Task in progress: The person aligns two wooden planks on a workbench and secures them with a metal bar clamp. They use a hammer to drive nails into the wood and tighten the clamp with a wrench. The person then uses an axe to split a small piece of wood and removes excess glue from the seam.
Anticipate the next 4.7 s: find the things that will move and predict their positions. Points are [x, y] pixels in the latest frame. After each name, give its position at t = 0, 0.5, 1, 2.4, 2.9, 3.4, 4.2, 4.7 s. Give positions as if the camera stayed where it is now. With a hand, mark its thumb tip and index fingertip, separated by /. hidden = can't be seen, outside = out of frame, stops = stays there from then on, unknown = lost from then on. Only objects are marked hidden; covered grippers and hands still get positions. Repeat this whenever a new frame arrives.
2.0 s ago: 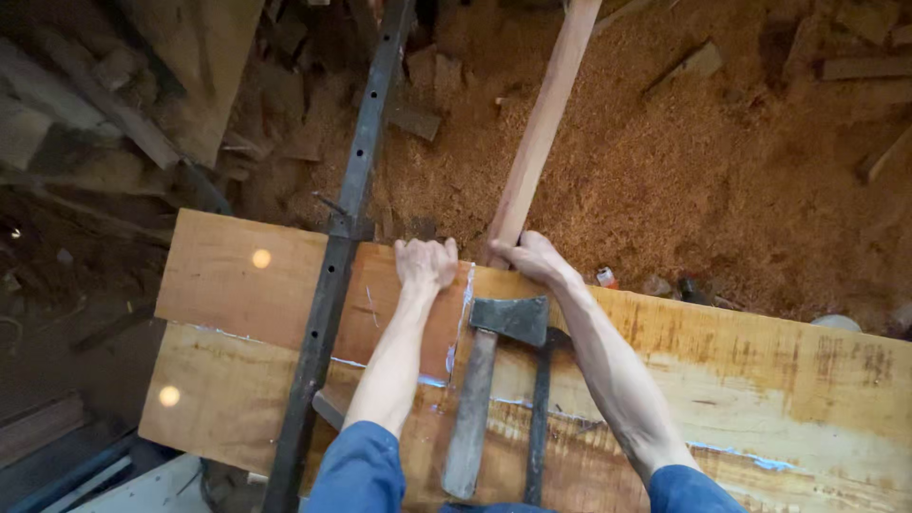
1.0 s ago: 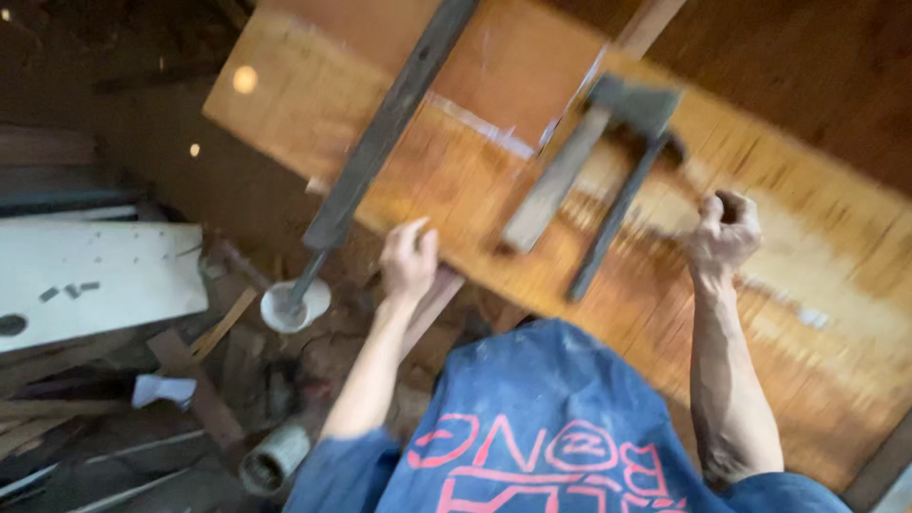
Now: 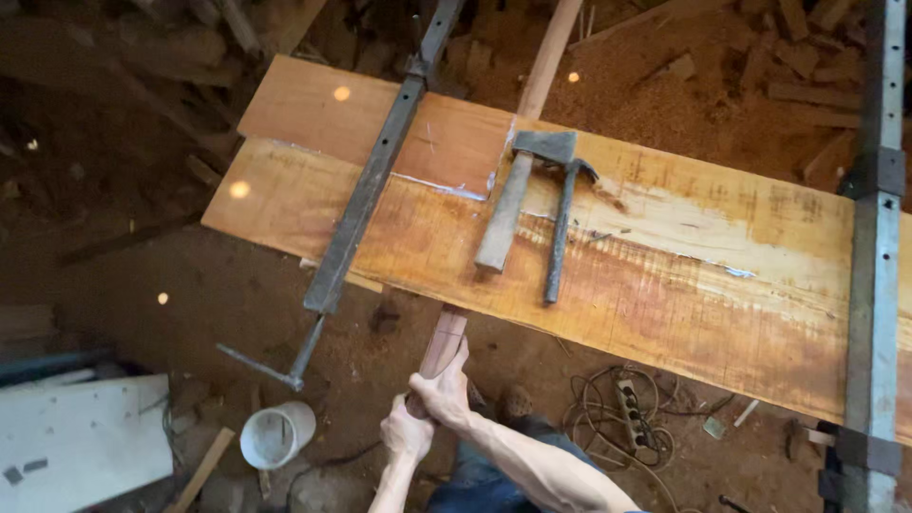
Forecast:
long wooden beam: [446, 339] [470, 344] [464, 346] [468, 351] [455, 348] [451, 372] [418, 341] [415, 348]
glued wooden plank panel: [598, 235] [598, 235] [598, 235] [598, 235] [525, 247] [498, 243] stops
left hand: [436, 411]/[412, 397] [464, 416]/[440, 399] [447, 446]/[425, 404] [262, 242]/[239, 240] [246, 226]/[213, 231] [248, 171]/[248, 196] [241, 170]/[234, 200] [240, 172]/[234, 212]
right hand: [417, 377]/[473, 342] [433, 381]/[485, 337] [431, 386]/[478, 358] [430, 390]/[470, 388] [422, 376]/[453, 371] [391, 279]/[395, 284] [382, 384]/[427, 374] [385, 384]/[431, 373]

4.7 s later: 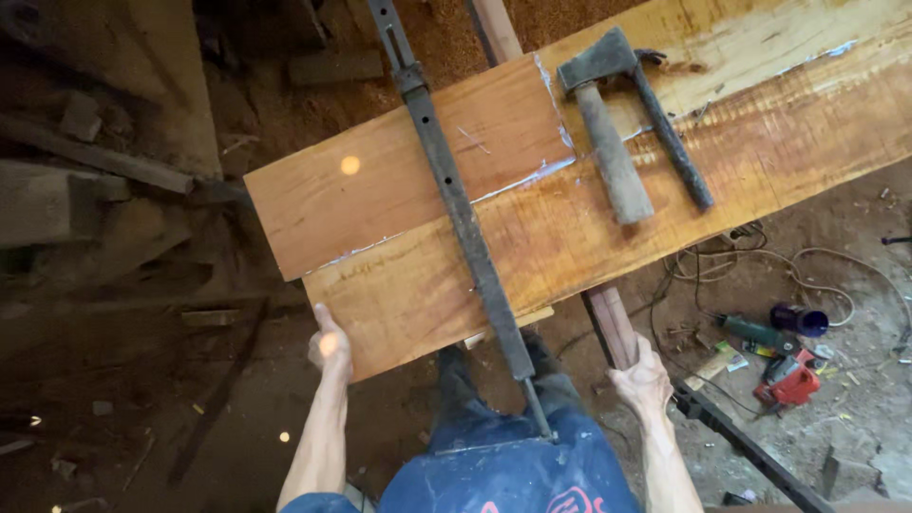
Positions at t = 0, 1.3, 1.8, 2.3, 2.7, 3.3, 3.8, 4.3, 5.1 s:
long wooden beam: [610, 322] [622, 321] [622, 321] [622, 321] [622, 321] [622, 321] [622, 321] [609, 312] [638, 303]
axe with wooden handle: [603, 128] [599, 118] [585, 95] [599, 113] [577, 114] [718, 130] [720, 146] stops
glued wooden plank panel: [591, 171] [623, 138] [623, 138] [623, 138] [623, 138] [623, 138] [623, 138] [612, 154] [608, 162]
left hand: [320, 302]/[336, 335] [584, 202]/[547, 166] [586, 200]/[549, 163] [588, 202]/[550, 166] [586, 198]/[550, 158] [582, 200]/[552, 172] [399, 290]/[379, 286] [335, 300]/[337, 322] [337, 302]/[334, 325]
right hand: [609, 367]/[637, 329] [600, 169]/[596, 130] [596, 144]/[608, 117] [604, 167]/[618, 132] [588, 143]/[574, 122] [706, 156]/[696, 159] [612, 340]/[662, 309] [607, 357]/[630, 328] [634, 343]/[660, 314]

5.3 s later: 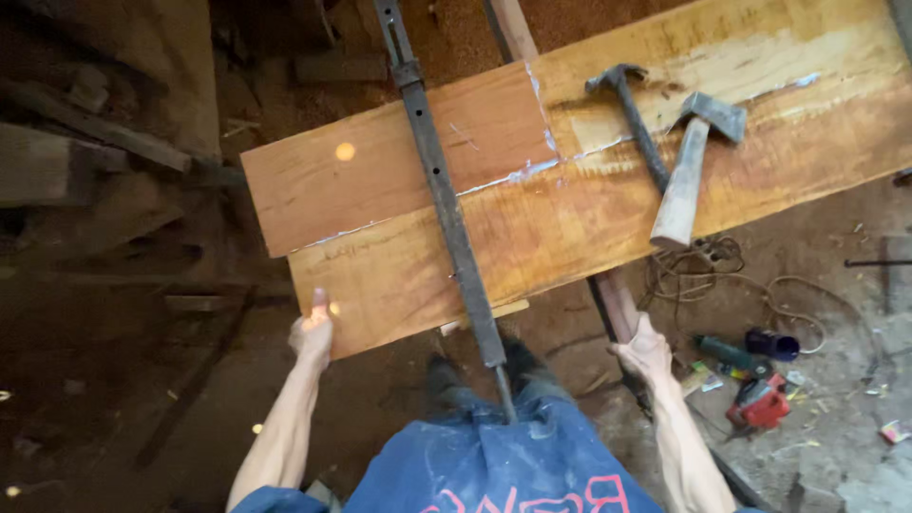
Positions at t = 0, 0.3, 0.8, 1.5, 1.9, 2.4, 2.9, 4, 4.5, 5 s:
long wooden beam: [614, 302] [616, 301] [614, 302] [628, 321] stops
axe with wooden handle: [691, 164] [691, 164] [691, 164] [694, 157] [675, 158] [594, 148] [614, 145] [712, 165] stops
left hand: [320, 287]/[321, 316] [318, 294]/[315, 325] [320, 293]/[311, 322] [596, 244]/[562, 202] [605, 254]/[559, 188] [608, 250]/[561, 181] [608, 249]/[561, 179] [513, 229]/[502, 214] [492, 235]/[483, 222] [491, 234]/[482, 222]
right hand: [608, 343]/[635, 314] [614, 344]/[638, 318] [610, 344]/[639, 322] [671, 183]/[677, 180] [654, 219]/[680, 178] [603, 185]/[614, 149] [606, 181]/[618, 148] [533, 204]/[522, 169] [507, 207]/[489, 184] [498, 212]/[471, 198]

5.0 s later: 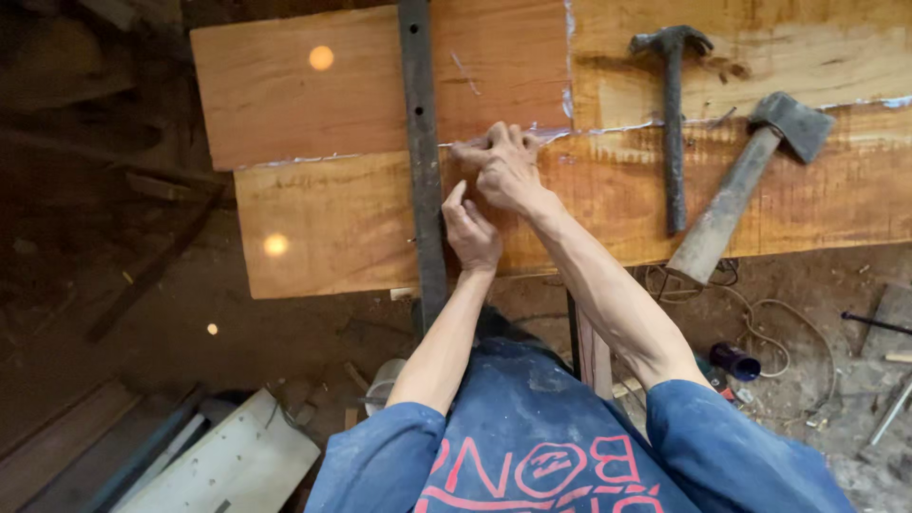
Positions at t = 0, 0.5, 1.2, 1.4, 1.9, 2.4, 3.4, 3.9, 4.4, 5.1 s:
left hand: [468, 200]/[461, 184] [479, 193]/[473, 178] [480, 193]/[473, 179] [480, 194]/[472, 180] [482, 192]/[475, 180] [484, 194]/[477, 180] [484, 194]/[478, 181] [483, 190]/[477, 177] [465, 203]/[464, 188] [426, 190]/[410, 177]
right hand: [485, 174]/[458, 151] [574, 137]/[579, 79] [574, 165]/[573, 100] [578, 177]/[577, 130] [553, 179]/[558, 129] [556, 170]/[561, 128] [518, 158]/[545, 116] [574, 150]/[615, 120] [482, 172]/[474, 136] [538, 157]/[529, 124]

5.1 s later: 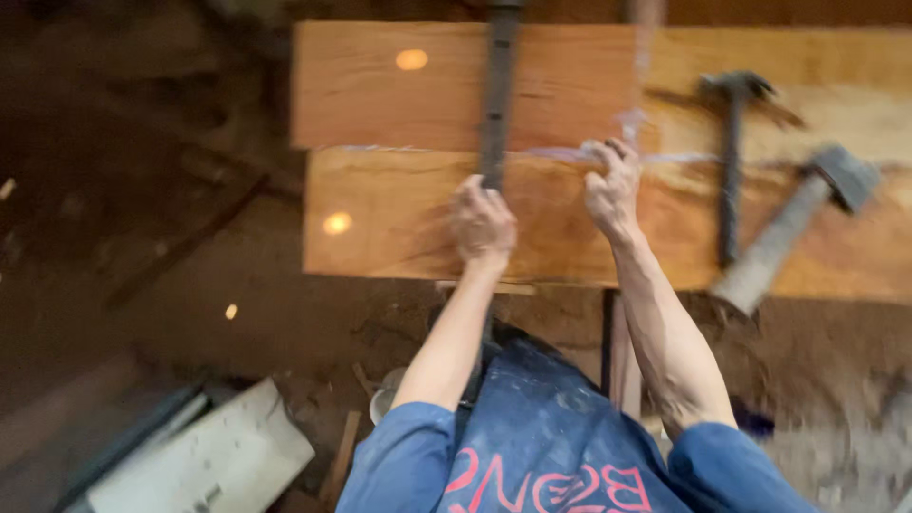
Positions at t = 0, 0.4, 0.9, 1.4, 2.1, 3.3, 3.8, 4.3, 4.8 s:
left hand: [491, 189]/[477, 175] [491, 187]/[473, 174] [490, 191]/[473, 178] [479, 191]/[464, 180] [587, 248]/[588, 221] [596, 217]/[596, 198] [602, 214]/[598, 196] [569, 241]/[578, 232] [560, 242]/[571, 228]
right hand: [595, 176]/[591, 145] [620, 171]/[639, 119] [609, 148]/[638, 106] [594, 215]/[629, 184] [708, 256]/[745, 241] [612, 139]/[633, 103] [613, 194]/[613, 168] [623, 219]/[630, 203] [731, 252]/[783, 251]

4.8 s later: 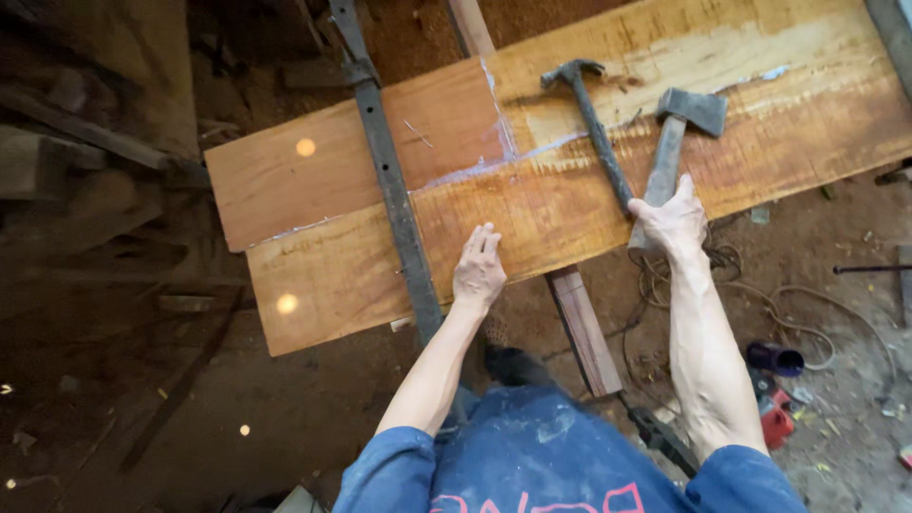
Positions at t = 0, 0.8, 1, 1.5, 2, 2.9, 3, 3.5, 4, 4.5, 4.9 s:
axe with wooden handle: [667, 164] [437, 318] [421, 294] [424, 276] [414, 270] [328, 254] [284, 257] [176, 292] [162, 301] [238, 252] [236, 258]
left hand: [492, 249]/[497, 233] [289, 382]/[289, 372] [257, 398]/[259, 388] [255, 329]/[256, 319] [282, 246]/[295, 226] [272, 214]/[298, 225] [268, 213]/[293, 226] [274, 208]/[295, 228] [231, 260]/[229, 257] [277, 221]/[287, 245] [280, 225]/[298, 236]
right hand: [637, 202]/[682, 184] [416, 328]/[448, 279] [398, 297]/[437, 269] [411, 269]/[446, 258] [402, 265]/[437, 259] [326, 251]/[364, 248] [267, 261]/[311, 251] [184, 289]/[198, 286] [169, 284]/[187, 297] [216, 269]/[247, 263] [215, 273]/[237, 267]

